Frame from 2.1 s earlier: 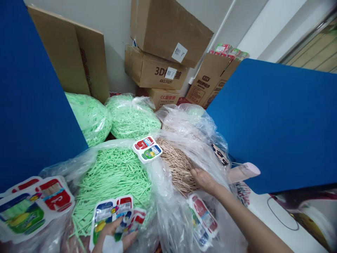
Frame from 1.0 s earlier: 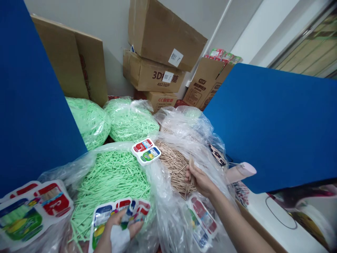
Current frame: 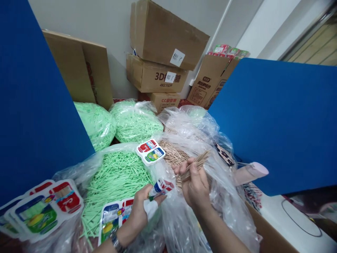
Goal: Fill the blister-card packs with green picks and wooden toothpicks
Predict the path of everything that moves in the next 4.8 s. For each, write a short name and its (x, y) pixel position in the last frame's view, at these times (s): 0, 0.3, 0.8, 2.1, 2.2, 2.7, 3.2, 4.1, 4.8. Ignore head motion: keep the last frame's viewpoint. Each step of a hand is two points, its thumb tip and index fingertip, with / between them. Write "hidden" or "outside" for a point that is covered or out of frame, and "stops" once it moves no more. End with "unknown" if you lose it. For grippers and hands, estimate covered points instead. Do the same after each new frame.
red and green printed pack: (159, 189) (163, 185) (165, 188) (138, 221) (139, 223) (150, 236) (145, 232) (146, 224) (113, 199)
bunch of green picks: hidden hidden hidden hidden hidden hidden hidden (144, 169) (138, 206)
right hand: (194, 163)/(189, 162) (197, 159)/(192, 160) (186, 172)/(178, 171) (141, 221)/(150, 225) (142, 222)/(147, 225) (146, 194)/(144, 194) (142, 191)/(143, 191) (144, 175)/(143, 179) (130, 199)/(132, 204)

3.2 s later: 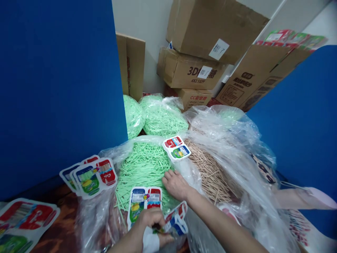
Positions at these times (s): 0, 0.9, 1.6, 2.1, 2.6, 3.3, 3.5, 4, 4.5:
red and green printed pack: (174, 221) (172, 213) (154, 184) (153, 170) (160, 176) (159, 180) (159, 176) (154, 183) (152, 180)
bunch of green picks: hidden (173, 163) (168, 196) (180, 167) (189, 160) (181, 174) (167, 173) hidden hidden
left hand: (173, 238)/(159, 236) (168, 228)/(157, 228) (154, 189)/(163, 183) (153, 179)/(150, 183) (159, 189)/(156, 195) (160, 191)/(158, 194) (159, 190)/(157, 192) (154, 189)/(154, 189) (149, 189)/(147, 195)
right hand: (166, 183)/(166, 183) (172, 168)/(171, 172) (162, 188)/(162, 192) (178, 160)/(176, 163) (189, 156)/(183, 158) (176, 176)/(166, 174) (175, 182)/(167, 165) (169, 172)/(169, 172) (174, 193)/(172, 194)

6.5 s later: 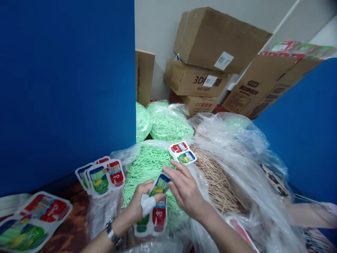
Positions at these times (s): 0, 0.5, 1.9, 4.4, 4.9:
red and green printed pack: (160, 186) (158, 193) (106, 178) (122, 177) (122, 177)
red and green printed pack: (152, 218) (152, 218) (153, 208) (165, 208) (170, 204)
left hand: (165, 193)/(163, 196) (158, 188)/(159, 181) (107, 180)/(89, 170) (172, 207)/(169, 206) unknown
right hand: (170, 183)/(162, 171) (172, 177)/(169, 169) (161, 191)/(161, 190) (229, 195)/(233, 206) (218, 189)/(221, 196)

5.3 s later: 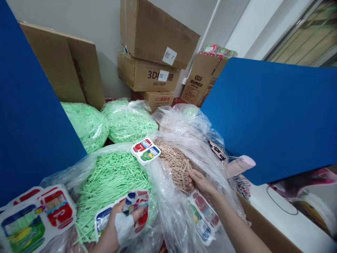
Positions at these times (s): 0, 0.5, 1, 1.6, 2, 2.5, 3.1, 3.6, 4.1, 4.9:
red and green printed pack: (136, 208) (169, 184) (178, 184) (178, 184) (181, 184) (182, 183) (182, 177) (183, 177) (173, 176) (140, 215)
bunch of wooden toothpicks: (190, 176) (193, 178) (210, 161) (203, 167) (204, 167) (199, 167) (194, 168) (193, 168) hidden hidden
left hand: (145, 208)/(143, 207) (179, 189)/(174, 185) (183, 188)/(178, 193) (185, 187)/(183, 187) (187, 184)/(186, 180) (189, 184)/(187, 187) (185, 181)/(182, 186) (187, 181)/(185, 183) (178, 177)/(176, 173) (140, 221)/(137, 220)
right hand: (189, 171)/(189, 177) (193, 178)/(192, 179) (211, 161)/(202, 160) (201, 167)/(193, 167) (199, 171)/(192, 170) unknown

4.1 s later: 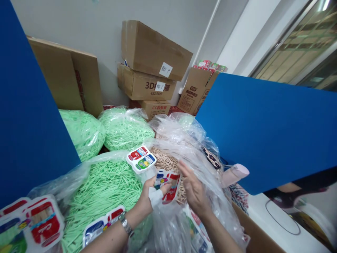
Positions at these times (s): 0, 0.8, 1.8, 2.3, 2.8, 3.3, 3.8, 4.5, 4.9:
red and green printed pack: (166, 186) (132, 228) (138, 246) (136, 245) (138, 244) (139, 239) (127, 227) (114, 201) (113, 201)
bunch of green picks: hidden hidden hidden hidden hidden (139, 188) (135, 191) (138, 174) (128, 181)
left hand: (172, 186)/(171, 182) (131, 235)/(129, 234) outside outside outside outside (118, 251)/outside (112, 217)/(105, 230) (114, 215)/(109, 225)
right hand: (181, 181)/(174, 169) (130, 237)/(139, 225) (146, 193)/(143, 194) (148, 192)/(142, 192) (147, 193)/(143, 192) (137, 195)/(138, 197) (132, 193)/(136, 198) (136, 171)/(134, 169) (124, 183)/(120, 182)

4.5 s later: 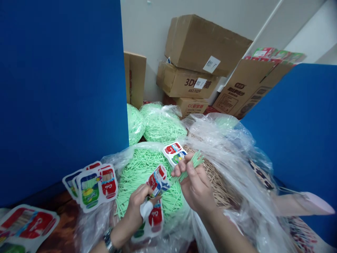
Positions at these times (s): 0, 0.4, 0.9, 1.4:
red and green printed pack: (158, 182) (159, 182) (166, 182) (162, 183)
bunch of green picks: (192, 165) (180, 169) (173, 175) hidden
left hand: (157, 195)/(152, 202) (160, 193)/(157, 200) (165, 194)/(161, 196) (155, 189)/(156, 189)
right hand: (190, 162)/(186, 159) (177, 169)/(172, 168) (184, 170)/(179, 158) (173, 176)/(174, 176)

